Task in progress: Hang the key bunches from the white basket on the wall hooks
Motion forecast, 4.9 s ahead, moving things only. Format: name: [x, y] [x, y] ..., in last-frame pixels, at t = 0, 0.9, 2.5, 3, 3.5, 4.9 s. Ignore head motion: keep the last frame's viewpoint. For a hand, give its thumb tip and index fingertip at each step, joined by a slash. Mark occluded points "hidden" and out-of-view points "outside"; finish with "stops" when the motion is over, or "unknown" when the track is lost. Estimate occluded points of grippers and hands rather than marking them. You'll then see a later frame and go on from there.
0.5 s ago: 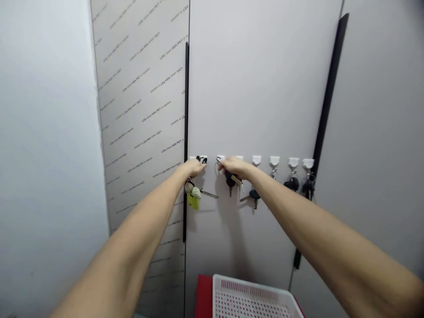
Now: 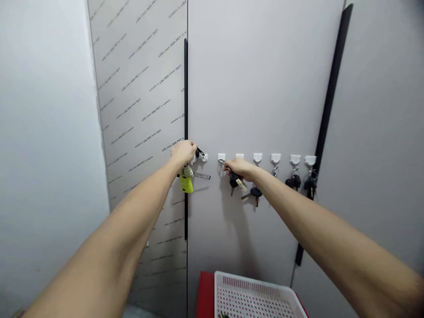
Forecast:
keychain with neon yellow tag and pale green charms: [187, 178] [200, 190] outside stops
black key bunch with silver clip: [234, 179] [276, 295] hidden hidden hidden hidden
black and brass keys with silver clip: [255, 192] [255, 192] [271, 165] [270, 155] [274, 166] hidden
two wide black keys on a ring: [293, 182] [293, 182] [293, 182] [293, 182] [293, 182] [300, 175]
left hand: [198, 149]/[195, 154] [188, 156]/[192, 157] [254, 288]/[254, 297] [259, 244]/[259, 240] [263, 224]/[262, 221] [297, 175]/[295, 184]
right hand: [224, 165]/[223, 170] [254, 269]/[261, 281] [267, 154]/[263, 162] [260, 144]/[262, 148] [263, 153]/[262, 156] unknown

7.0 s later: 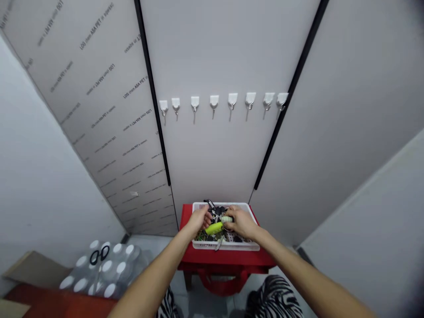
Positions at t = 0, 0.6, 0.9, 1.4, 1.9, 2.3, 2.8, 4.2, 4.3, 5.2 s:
keychain with neon yellow tag and pale green charms: [218, 225] [225, 198] [222, 196] [200, 182] [179, 167] [177, 178] [178, 187] [171, 160] stops
left hand: [208, 204]/[212, 220] [226, 206]/[221, 192] [219, 179]/[224, 185] [199, 157]/[202, 165] [160, 143]/[164, 148] [172, 161]/[172, 157] [175, 157]/[179, 156] [165, 134]/[166, 135] [162, 143]/[161, 138] [193, 216]/[197, 209]
right hand: [227, 225]/[227, 223] [231, 185]/[234, 189] [228, 182]/[227, 190] [205, 152]/[200, 156] [191, 195]/[192, 200] [189, 165]/[193, 171] [173, 153]/[175, 146] [161, 123]/[166, 125] [174, 139]/[177, 140] [204, 224]/[205, 218]

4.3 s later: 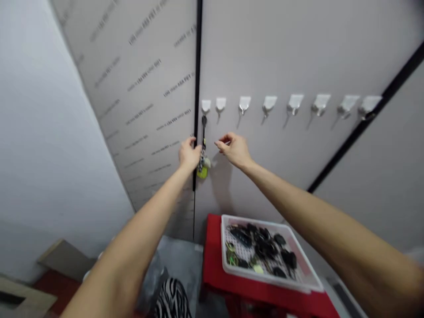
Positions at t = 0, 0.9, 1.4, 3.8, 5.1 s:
black car fob with braided strap: hidden hidden [249, 237] [215, 158] [215, 158]
left hand: [201, 149]/[199, 143] [229, 238]/[233, 230] [250, 223]/[258, 236] [287, 261]/[300, 247] [240, 137]/[241, 135]
right hand: [217, 146]/[219, 147] [241, 250]/[241, 242] [261, 238]/[258, 237] unknown

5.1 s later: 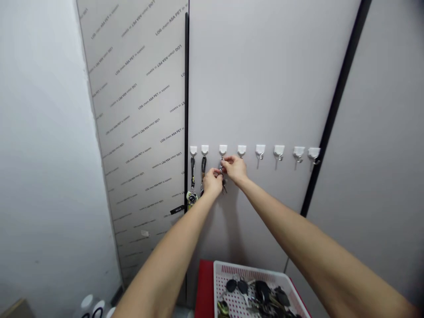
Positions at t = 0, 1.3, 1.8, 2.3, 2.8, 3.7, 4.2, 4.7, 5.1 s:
black and brass keys with silver clip: hidden [283, 305] [260, 284] [245, 188] [242, 183] [238, 183] stops
round black keys on a ring: hidden hidden hidden hidden hidden [238, 290] [256, 243] [260, 165] [257, 172]
left hand: [220, 176]/[221, 174] [249, 295]/[252, 283] [246, 266]/[249, 264] [243, 180]/[247, 174] [240, 182]/[243, 173] [230, 284]/[235, 276] [256, 242]/[258, 237] [264, 169]/[262, 164] [252, 198]/[249, 188]
right hand: [222, 162]/[222, 161] [269, 282]/[269, 286] [263, 278]/[258, 273] [249, 172]/[246, 174] [245, 165]/[242, 166] [246, 281]/[244, 287] [261, 229]/[262, 235] [270, 159]/[268, 160] [271, 186]/[267, 182]

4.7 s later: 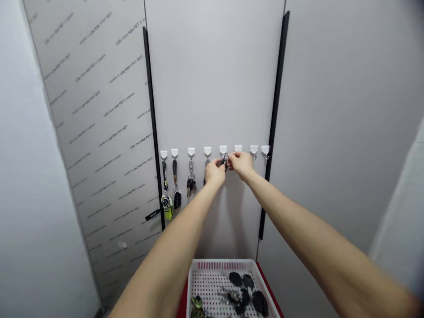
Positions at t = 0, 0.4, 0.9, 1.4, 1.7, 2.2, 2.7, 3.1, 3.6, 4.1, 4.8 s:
bunch of small black and silver keys: hidden hidden [240, 306] [236, 274] [241, 204] [238, 165] stops
two wide black keys on a ring: hidden [240, 281] [240, 281] [240, 281] [240, 281] [240, 281] [240, 281] [240, 282] [244, 250] [255, 166] [253, 169]
left hand: [223, 167]/[223, 163] [215, 194]/[214, 185] [221, 300]/[224, 289] [231, 276]/[233, 262] [238, 218]/[238, 208] [238, 171]/[237, 163] [225, 264]/[227, 252] [222, 296]/[225, 283] [244, 251]/[245, 243] [258, 176]/[254, 165] [233, 290]/[235, 277]
right hand: [227, 158]/[227, 159] [231, 182]/[230, 178] [244, 304]/[241, 303] [239, 263]/[239, 269] [242, 205]/[243, 209] [242, 158]/[241, 159] [243, 255]/[239, 254] [245, 277]/[246, 284] [246, 239]/[246, 243] [260, 158]/[258, 160] [257, 282]/[252, 280]

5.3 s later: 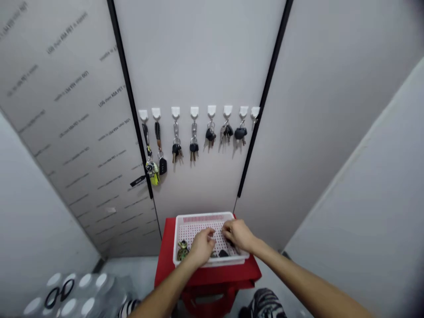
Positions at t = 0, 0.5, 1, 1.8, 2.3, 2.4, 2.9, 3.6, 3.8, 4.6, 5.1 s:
keychain with neon yellow tag and pale green charms: [152, 171] [152, 171] [152, 171] [152, 171] [152, 171] [152, 171] [138, 145] [143, 134] [167, 193] [193, 229] [193, 229]
black car fob with braided strap: [162, 162] [162, 162] [162, 162] [162, 162] [162, 162] [162, 162] [140, 126] [140, 117] [178, 186] [204, 229] [204, 229]
black key bunch with silver clip: [177, 148] [177, 148] [177, 148] [177, 148] [177, 148] [173, 147] [166, 116] [198, 231] [208, 228] [208, 228] hidden
black and brass keys with silver clip: [193, 147] [193, 147] [193, 147] [193, 147] [193, 147] [193, 147] [193, 147] [193, 147] [193, 147] [194, 144] [191, 108]
round black keys on a ring: [210, 135] [210, 135] [210, 135] [210, 135] [210, 135] [210, 135] [210, 135] [210, 135] [210, 135] [209, 159] [215, 223]
large black key bunch: [229, 237] [254, 148] [254, 135] stops
left hand: [213, 241]/[215, 232] [252, 155]/[252, 146] [252, 153]/[251, 144] [177, 153]/[155, 119] [157, 153]/[140, 144] [160, 153]/[145, 145] [134, 103]/[133, 100] [125, 98]/[133, 102] [173, 157]/[179, 165] [194, 150]/[188, 144] [188, 103]/[191, 104]
right hand: [225, 232]/[225, 237] [256, 133]/[253, 136] [262, 122]/[258, 129] [189, 151]/[206, 112] [181, 144]/[184, 139] [172, 139]/[175, 138] [167, 106]/[165, 109] [202, 219]/[199, 223] [210, 155]/[209, 152] [206, 154]/[207, 159] [225, 133]/[231, 125]

